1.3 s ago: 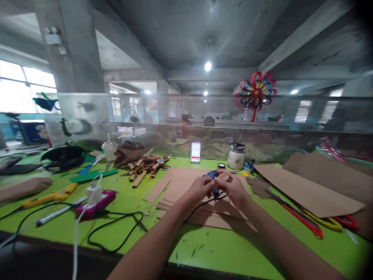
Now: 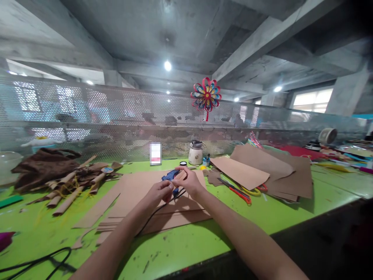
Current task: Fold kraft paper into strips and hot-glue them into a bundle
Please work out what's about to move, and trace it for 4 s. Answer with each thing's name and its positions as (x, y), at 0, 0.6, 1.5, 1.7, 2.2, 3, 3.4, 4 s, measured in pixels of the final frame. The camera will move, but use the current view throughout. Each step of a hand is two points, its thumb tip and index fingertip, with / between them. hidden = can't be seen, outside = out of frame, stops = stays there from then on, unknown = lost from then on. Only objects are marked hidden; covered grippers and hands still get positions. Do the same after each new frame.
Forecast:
folded kraft paper strip bundle: (179, 177) (175, 183) stops
right hand: (172, 183)/(175, 170) (173, 181)/(174, 179) (177, 180)/(178, 171) (177, 180)/(178, 171) (176, 180)/(176, 174) (177, 180)/(177, 172) (177, 181)/(175, 174) (175, 184)/(173, 177)

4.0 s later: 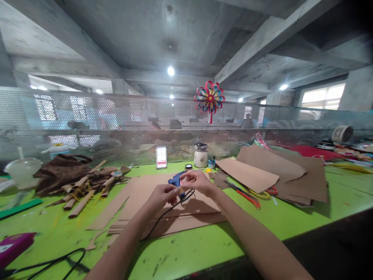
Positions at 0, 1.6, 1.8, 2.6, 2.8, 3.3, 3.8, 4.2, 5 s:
folded kraft paper strip bundle: (181, 187) (180, 194) (182, 193) (185, 193) (186, 190) (184, 190) (180, 192) (178, 189) (151, 176)
left hand: (182, 190)/(181, 196) (182, 193)/(183, 202) (184, 192)/(184, 203) (186, 191)/(190, 197) (188, 190)/(190, 196) (184, 190)/(181, 199) (180, 191)/(178, 201) (177, 189)/(174, 200) (156, 180)/(156, 182)
right hand: (182, 187)/(180, 180) (181, 189)/(183, 192) (184, 188)/(186, 192) (190, 183)/(195, 190) (191, 181)/(194, 188) (184, 183)/(185, 186) (179, 190)/(177, 186) (182, 180)/(181, 180) (173, 188)/(178, 180)

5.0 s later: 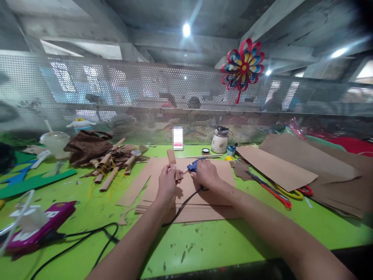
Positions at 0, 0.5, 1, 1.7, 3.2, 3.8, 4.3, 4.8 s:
folded kraft paper strip bundle: (173, 161) (168, 159) (189, 174) (193, 178) (193, 172) (192, 169) stops
blue hot glue gun: (195, 166) (207, 160) (221, 156) (219, 165) (219, 163) (220, 162) (216, 166) (219, 163)
left hand: (177, 166)/(177, 167) (173, 164)/(174, 166) (192, 173)/(191, 179) (195, 174)/(196, 177) (195, 172)/(197, 173) (194, 171)/(194, 169) (193, 170)/(193, 170) (193, 170)/(194, 174)
right hand: (193, 173)/(198, 166) (206, 167)/(207, 167) (224, 159)/(216, 162) (222, 167)/(217, 177) (222, 166)/(217, 174) (222, 165)/(219, 174) (219, 169)/(217, 181) (221, 166)/(218, 175)

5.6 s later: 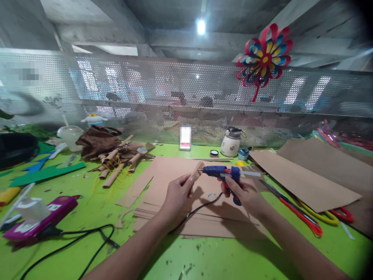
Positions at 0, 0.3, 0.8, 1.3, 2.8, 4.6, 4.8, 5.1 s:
folded kraft paper strip bundle: (195, 174) (196, 174) (196, 173) (197, 175) (185, 170) (181, 173) (181, 174) (177, 177)
blue hot glue gun: (224, 174) (225, 172) (221, 178) (225, 173) (242, 161) (210, 175) stops
yellow thread spool: (241, 163) (241, 163) (241, 163) (241, 163) hidden (254, 157) (258, 164) (246, 174)
left hand: (197, 176)/(199, 178) (197, 176)/(199, 177) (198, 175)/(201, 178) (199, 177)/(201, 177) (189, 171)/(189, 175) (180, 179)/(173, 173) (182, 179)/(174, 172) (207, 180)/(207, 177)
right hand: (227, 178)/(226, 193) (228, 178)/(227, 192) (225, 181)/(224, 196) (228, 178)/(227, 193) (244, 164)/(237, 167) (252, 155)/(252, 150) (261, 162)/(254, 156) (249, 175)/(245, 157)

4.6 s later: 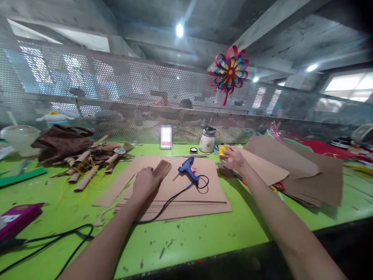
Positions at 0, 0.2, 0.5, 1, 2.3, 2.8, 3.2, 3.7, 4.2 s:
yellow thread spool: (223, 151) (223, 155) (213, 162) (195, 176) (248, 186) (279, 186) (322, 187) (292, 168) (211, 158)
left hand: (161, 176)/(154, 171) (162, 175)/(155, 169) (185, 171)/(185, 170) (185, 174)/(189, 176) unknown
right hand: (221, 150)/(222, 146) (226, 154)/(222, 150) (215, 163)/(214, 150) (201, 176)/(198, 164) (256, 182)/(244, 170) (281, 176)/(277, 178) (331, 176)/(334, 184) (294, 162)/(287, 163) (212, 164)/(209, 141)

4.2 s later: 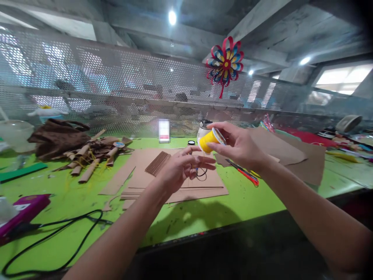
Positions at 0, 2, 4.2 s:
yellow thread spool: (210, 141) hidden (220, 144)
left hand: (203, 159)/(206, 154) (107, 134)/(107, 137) unknown

